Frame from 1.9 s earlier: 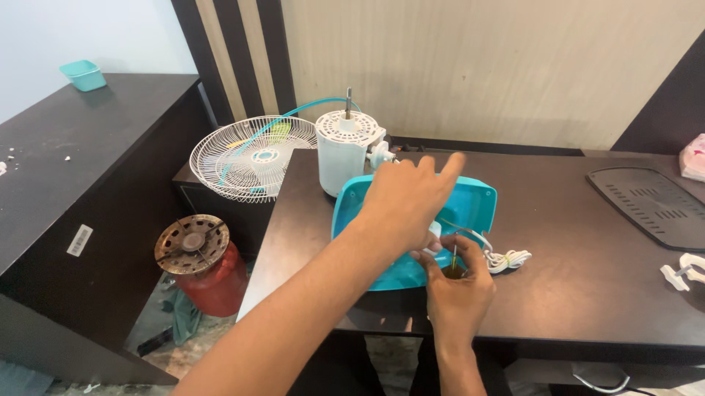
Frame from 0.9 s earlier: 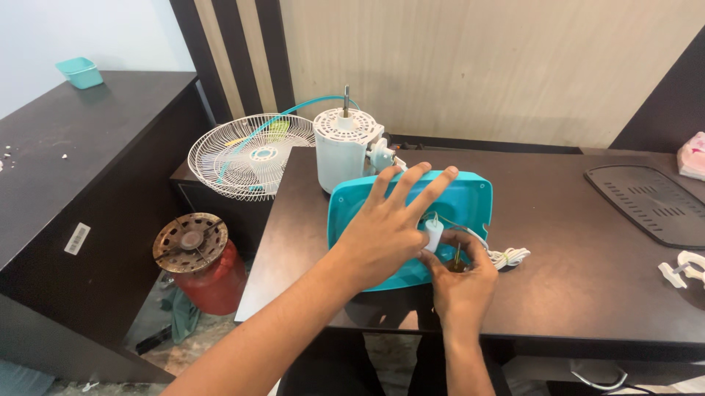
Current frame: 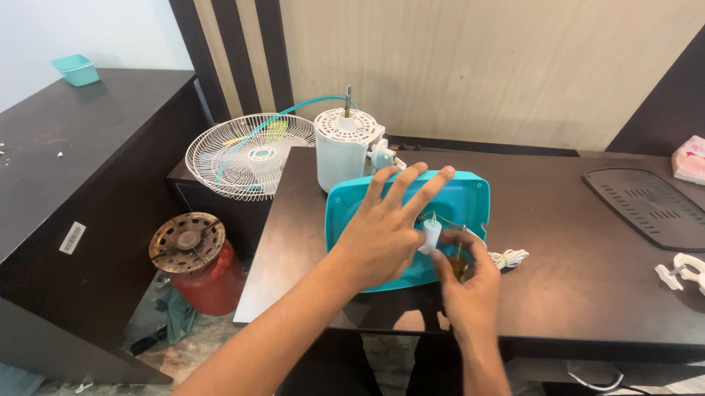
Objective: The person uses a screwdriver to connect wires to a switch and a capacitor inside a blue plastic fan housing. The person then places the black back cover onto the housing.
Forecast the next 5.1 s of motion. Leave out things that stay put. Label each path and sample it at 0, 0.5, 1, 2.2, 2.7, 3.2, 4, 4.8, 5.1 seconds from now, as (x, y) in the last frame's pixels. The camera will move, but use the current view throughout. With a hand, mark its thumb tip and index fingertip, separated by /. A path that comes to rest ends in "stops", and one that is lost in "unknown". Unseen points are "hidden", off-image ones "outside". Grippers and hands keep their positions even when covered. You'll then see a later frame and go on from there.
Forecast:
yellow-handled screwdriver: (458, 260) (472, 291) (462, 302) (447, 282) (452, 275) (448, 282) (442, 280) (439, 279) (437, 275)
right hand: (431, 251)/(441, 231) (458, 298)/(468, 270) (445, 296)/(451, 278) (434, 281)/(433, 264) (445, 278)/(437, 257) (438, 282)/(430, 262) (439, 284)/(440, 254) (426, 280)/(428, 262) (424, 269)/(432, 263)

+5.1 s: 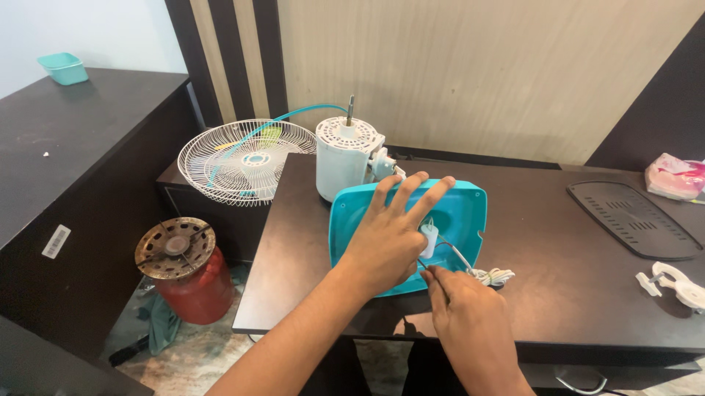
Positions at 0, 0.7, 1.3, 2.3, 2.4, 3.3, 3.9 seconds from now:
right hand: (424, 276)/(430, 271) (425, 280)/(434, 269) (427, 279)/(434, 283) (425, 278)/(428, 271) (434, 274)/(435, 291) (427, 267)/(432, 274) (427, 279)/(428, 283)

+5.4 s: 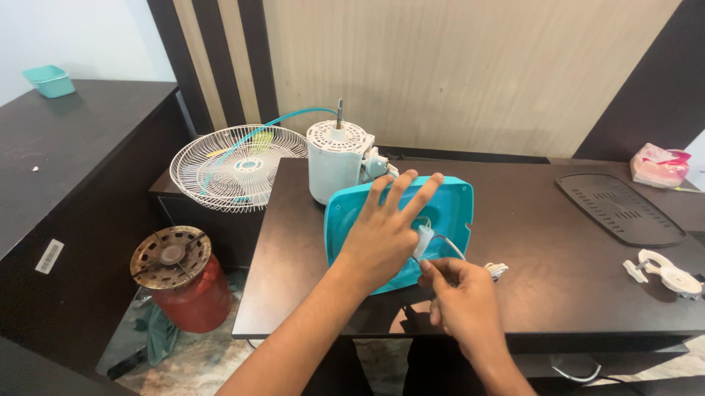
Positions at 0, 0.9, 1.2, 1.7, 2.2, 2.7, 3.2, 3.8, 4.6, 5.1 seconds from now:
right hand: (423, 266)/(420, 273) (421, 263)/(417, 266) (429, 284)/(421, 264) (420, 280)/(423, 269) (420, 278)/(421, 266) (423, 266)/(420, 277) (420, 272)/(418, 262) (420, 272)/(418, 264) (422, 269)/(421, 266) (430, 282)/(419, 264)

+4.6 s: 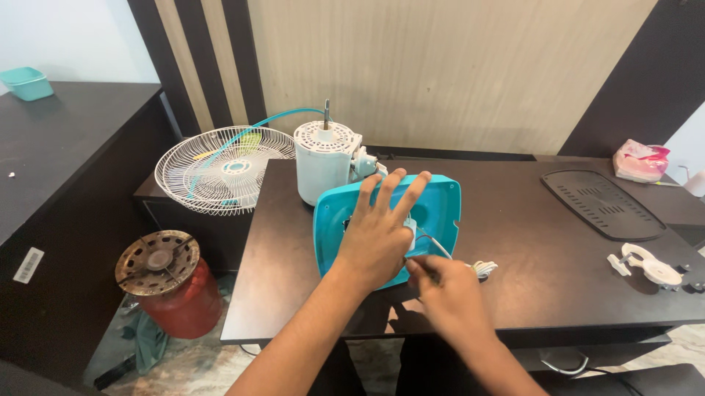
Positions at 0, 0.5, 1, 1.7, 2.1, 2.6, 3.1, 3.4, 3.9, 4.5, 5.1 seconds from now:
yellow-handled screwdriver: (424, 273) (418, 273) (426, 276) (432, 276) (458, 282) (487, 287) (469, 282) (445, 286) (426, 274) stops
left hand: (401, 245)/(392, 245) (399, 246)/(391, 245) (400, 246)/(392, 246) (398, 242)/(389, 247) (402, 254)/(401, 241) (411, 255)/(401, 248) (403, 264)/(399, 248) (404, 271)/(393, 251) stops
right hand: (412, 268)/(411, 266) (420, 281)/(409, 264) (409, 277)/(413, 254) (430, 269)/(418, 270) (438, 286)/(451, 266) (462, 285)/(466, 272) (473, 292)/(472, 286) (440, 294)/(439, 278) (426, 288)/(426, 271) stops

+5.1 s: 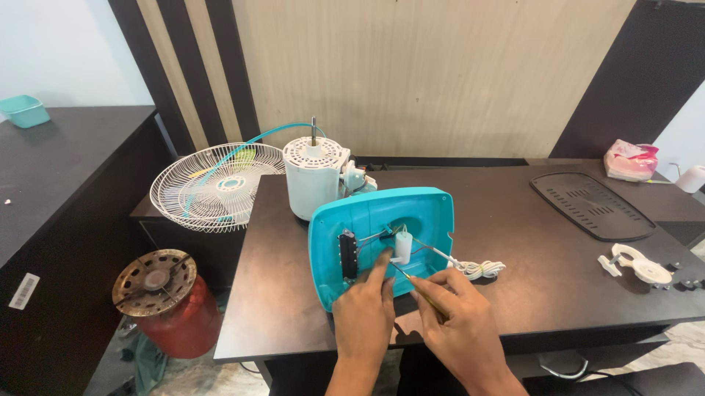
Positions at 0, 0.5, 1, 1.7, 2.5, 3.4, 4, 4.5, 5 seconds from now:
yellow-handled screwdriver: (413, 280) (418, 282) (415, 287) (453, 263) (458, 284) (428, 285) (427, 283) (423, 285) (419, 291)
blue plastic fan housing: (381, 247) (380, 245) (381, 246) (378, 244) (361, 242) (377, 249) stops
left hand: (392, 280)/(386, 245) (393, 282)/(388, 249) (386, 279)/(387, 253) (394, 279)/(388, 253) (398, 272)/(389, 260) (401, 271)/(391, 259) (407, 267)/(395, 262) stops
right hand: (415, 297)/(410, 279) (406, 279)/(410, 272) (404, 286)/(410, 273) (442, 265)/(430, 267) (445, 283)/(460, 270) (419, 291)/(422, 275) (421, 294)/(422, 276) (413, 286)/(420, 279) (409, 295)/(415, 281)

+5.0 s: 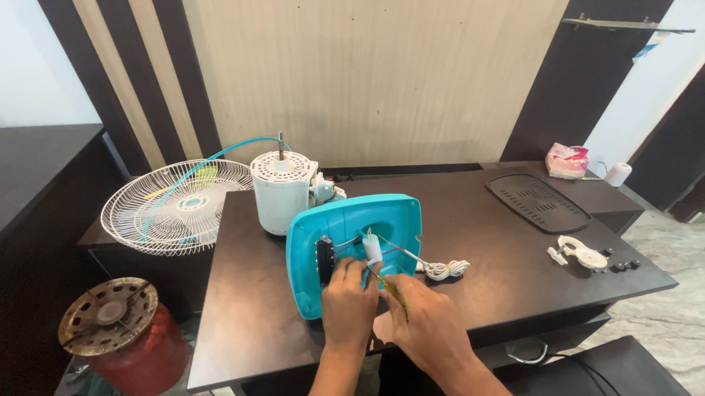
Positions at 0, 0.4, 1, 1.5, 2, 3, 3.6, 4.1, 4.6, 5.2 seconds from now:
yellow-handled screwdriver: (391, 289) (397, 287) (400, 287) (395, 286) (397, 289) (405, 283) (397, 281) (398, 279) (399, 286) (396, 285)
right hand: (383, 294)/(387, 281) (387, 292)/(395, 266) (387, 291)/(399, 268) (382, 285)/(388, 276) (386, 294)/(387, 280) (394, 276)/(386, 281) (387, 288)/(391, 273) (391, 272)/(385, 283) (387, 278)/(390, 282) (384, 280)/(385, 276)

